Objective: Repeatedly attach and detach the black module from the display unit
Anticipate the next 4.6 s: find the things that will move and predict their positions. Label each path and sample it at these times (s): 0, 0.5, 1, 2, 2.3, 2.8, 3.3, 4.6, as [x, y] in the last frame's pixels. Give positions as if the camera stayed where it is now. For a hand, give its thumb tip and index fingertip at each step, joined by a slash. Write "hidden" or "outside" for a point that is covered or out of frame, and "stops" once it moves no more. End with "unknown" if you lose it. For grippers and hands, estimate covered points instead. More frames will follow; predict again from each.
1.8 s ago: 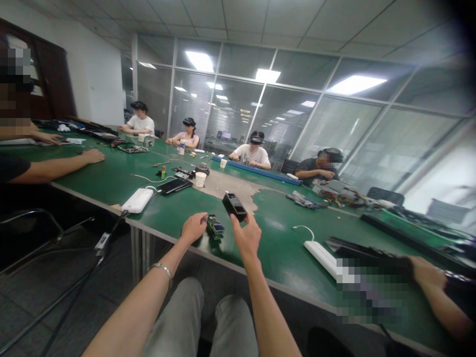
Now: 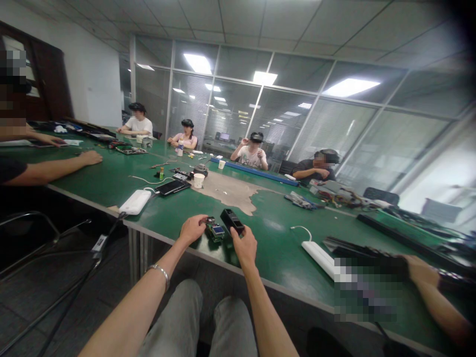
black plastic module cover: [233, 222] [219, 218] [216, 220] [214, 230] [217, 228] [237, 217] [232, 226] [230, 215]
right hand: [234, 228]/[240, 226] [222, 225]/[227, 224] [218, 226]/[225, 227] [215, 235]/[224, 230] [218, 234]/[225, 229] [239, 224]/[246, 220] [233, 233]/[243, 228] [236, 221]/[238, 219]

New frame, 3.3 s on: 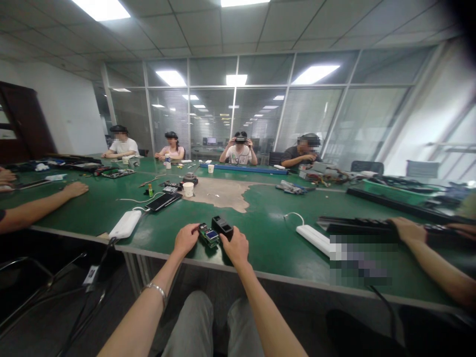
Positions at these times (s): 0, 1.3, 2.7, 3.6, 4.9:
black plastic module cover: [222, 228] [217, 218] [205, 236] [209, 233] [216, 224]
right hand: [225, 235]/[234, 227] [222, 223]/[225, 220] [206, 241]/[217, 229] [210, 237]/[215, 231] [220, 228]/[223, 223]

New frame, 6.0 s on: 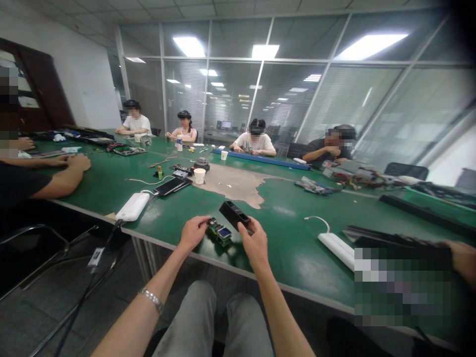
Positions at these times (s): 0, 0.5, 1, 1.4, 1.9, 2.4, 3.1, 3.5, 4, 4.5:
black plastic module cover: [235, 215] [222, 222] [219, 230] [218, 227] [216, 221] [233, 222] [232, 225] [224, 219] [216, 219] [214, 228]
left hand: [205, 224]/[212, 218] [204, 223]/[211, 218] [203, 221]/[210, 217] [204, 220]/[208, 212] stops
right hand: [241, 224]/[246, 217] [228, 229]/[233, 220] [223, 238]/[233, 223] [220, 236]/[228, 225] [215, 226]/[224, 218] [233, 228]/[241, 222] [232, 232]/[243, 225] [226, 226]/[234, 219] [216, 226]/[227, 219] [212, 237]/[223, 224]

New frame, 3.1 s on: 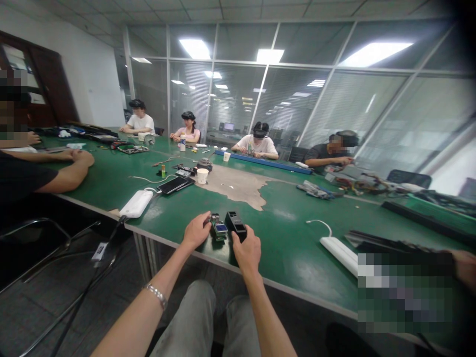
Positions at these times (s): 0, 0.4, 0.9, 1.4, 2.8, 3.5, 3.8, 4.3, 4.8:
black plastic module cover: [236, 225] [228, 219] [221, 219] [218, 228] [235, 227] [239, 227] [227, 221] [218, 225] [218, 230]
right hand: [236, 233]/[246, 225] [230, 226]/[238, 220] [220, 225]/[231, 219] [215, 236]/[227, 224] [236, 234]/[245, 225] [239, 233]/[247, 226] [229, 229]/[236, 221] [219, 233]/[230, 222] [215, 238]/[229, 225]

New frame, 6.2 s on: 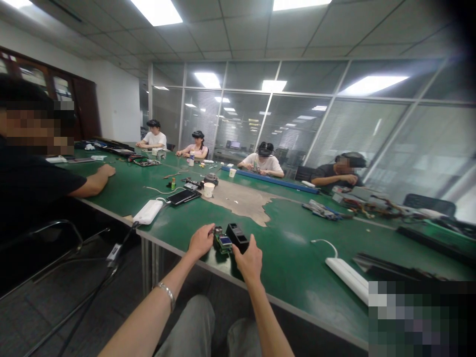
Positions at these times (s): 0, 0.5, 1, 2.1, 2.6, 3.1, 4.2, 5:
black plastic module cover: [237, 237] [241, 235] [227, 231] [222, 240] [237, 223] [237, 236] [231, 226] [223, 240]
right hand: [236, 244]/[253, 235] [242, 241]/[249, 237] [228, 236]/[234, 231] [223, 247]/[231, 235] [237, 230]/[247, 221] [240, 243]/[247, 233] [234, 234]/[241, 228] [222, 246]/[235, 233]

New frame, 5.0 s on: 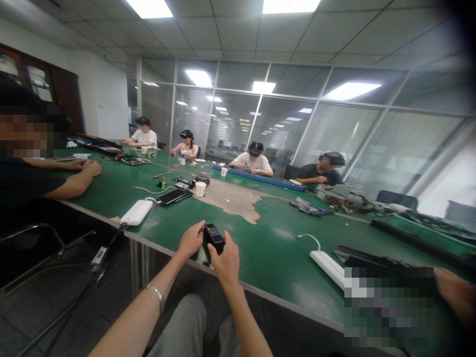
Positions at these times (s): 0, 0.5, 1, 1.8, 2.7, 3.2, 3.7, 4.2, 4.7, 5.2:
black plastic module cover: [214, 238] [214, 240] [215, 235] [229, 228] [228, 232] [228, 232] [228, 229] [219, 227] [214, 237] [214, 238]
right hand: [213, 244]/[225, 231] [213, 247]/[224, 236] [217, 243]/[222, 235] [231, 237]/[236, 230] [214, 319]/[210, 298] [238, 313]/[234, 277] [233, 234]/[234, 227] [221, 231]/[228, 221] [213, 243]/[228, 227] [215, 244]/[221, 236]

